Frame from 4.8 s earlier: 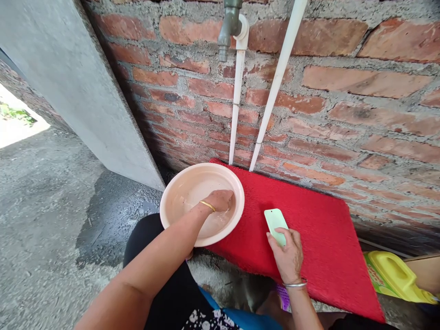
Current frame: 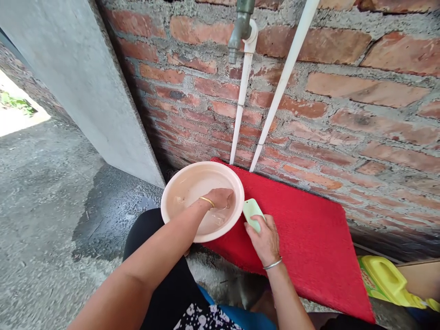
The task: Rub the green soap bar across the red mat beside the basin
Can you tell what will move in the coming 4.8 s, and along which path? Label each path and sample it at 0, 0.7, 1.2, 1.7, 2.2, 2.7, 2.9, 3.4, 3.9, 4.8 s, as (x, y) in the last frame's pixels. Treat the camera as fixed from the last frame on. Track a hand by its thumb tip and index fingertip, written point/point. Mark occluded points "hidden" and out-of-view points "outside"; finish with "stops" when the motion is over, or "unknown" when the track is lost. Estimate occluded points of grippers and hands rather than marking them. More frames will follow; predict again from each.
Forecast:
pale green soap bar: (254, 215) (260, 207) (333, 233) (273, 213) (273, 218) (335, 241) (292, 215) (301, 211) (254, 199) (254, 207)
right hand: (250, 221)/(253, 218) (255, 213)/(258, 211) (316, 229)/(324, 233) (268, 219)/(272, 218) (268, 224)/(271, 222) (318, 235)/(325, 240) (285, 218)/(290, 218) (292, 213)/(298, 214) (249, 204)/(253, 203) (250, 212)/(253, 211)

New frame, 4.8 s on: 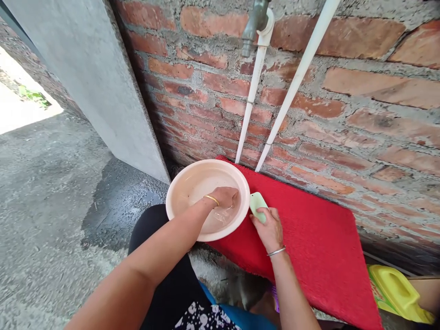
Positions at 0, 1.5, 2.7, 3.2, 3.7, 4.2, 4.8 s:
pale green soap bar: (259, 208) (265, 201) (331, 217) (256, 198) (342, 226) (288, 193) (258, 198)
right hand: (254, 214)/(257, 212) (261, 207)/(264, 204) (319, 217)/(325, 217) (253, 203)/(255, 198) (327, 224)/(333, 225) (283, 200)/(286, 196) (256, 204)/(259, 199)

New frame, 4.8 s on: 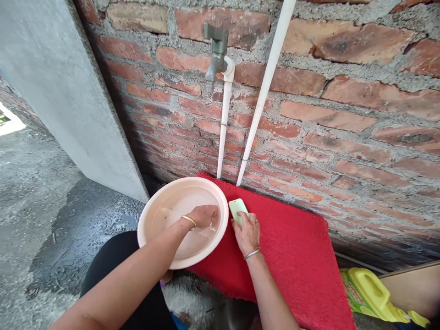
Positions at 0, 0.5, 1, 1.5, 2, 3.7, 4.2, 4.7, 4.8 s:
pale green soap bar: (239, 213) (338, 249) (282, 234) (254, 230) (345, 272) hidden (287, 244) (247, 227) (240, 226)
right hand: (237, 219)/(240, 214) (316, 244)/(322, 245) (276, 241)/(280, 236) (251, 239)/(254, 233) (333, 268)/(340, 269) unknown

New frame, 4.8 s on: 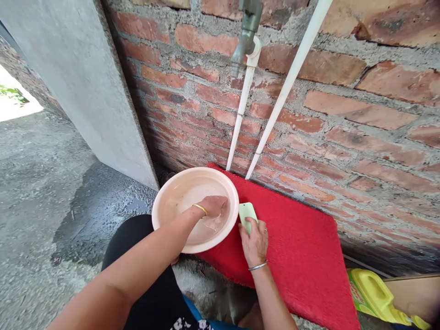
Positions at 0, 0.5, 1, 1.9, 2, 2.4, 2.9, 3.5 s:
pale green soap bar: (248, 218) (323, 236) (288, 221) (312, 212) (328, 220) (246, 203) (350, 245) (285, 204)
right hand: (245, 223)/(248, 219) (309, 237)/(315, 238) (282, 224)/(286, 222) (307, 214)/(310, 214) (319, 219)/(323, 220) (244, 210)/(246, 205) (332, 239)/(339, 242) (279, 209)/(283, 206)

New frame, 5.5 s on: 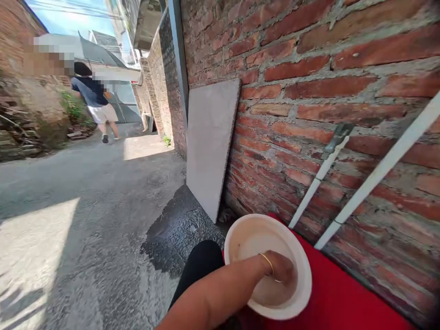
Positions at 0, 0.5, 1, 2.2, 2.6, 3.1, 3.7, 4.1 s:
pale green soap bar: hidden (317, 306) hidden (320, 272) outside (317, 291) outside outside

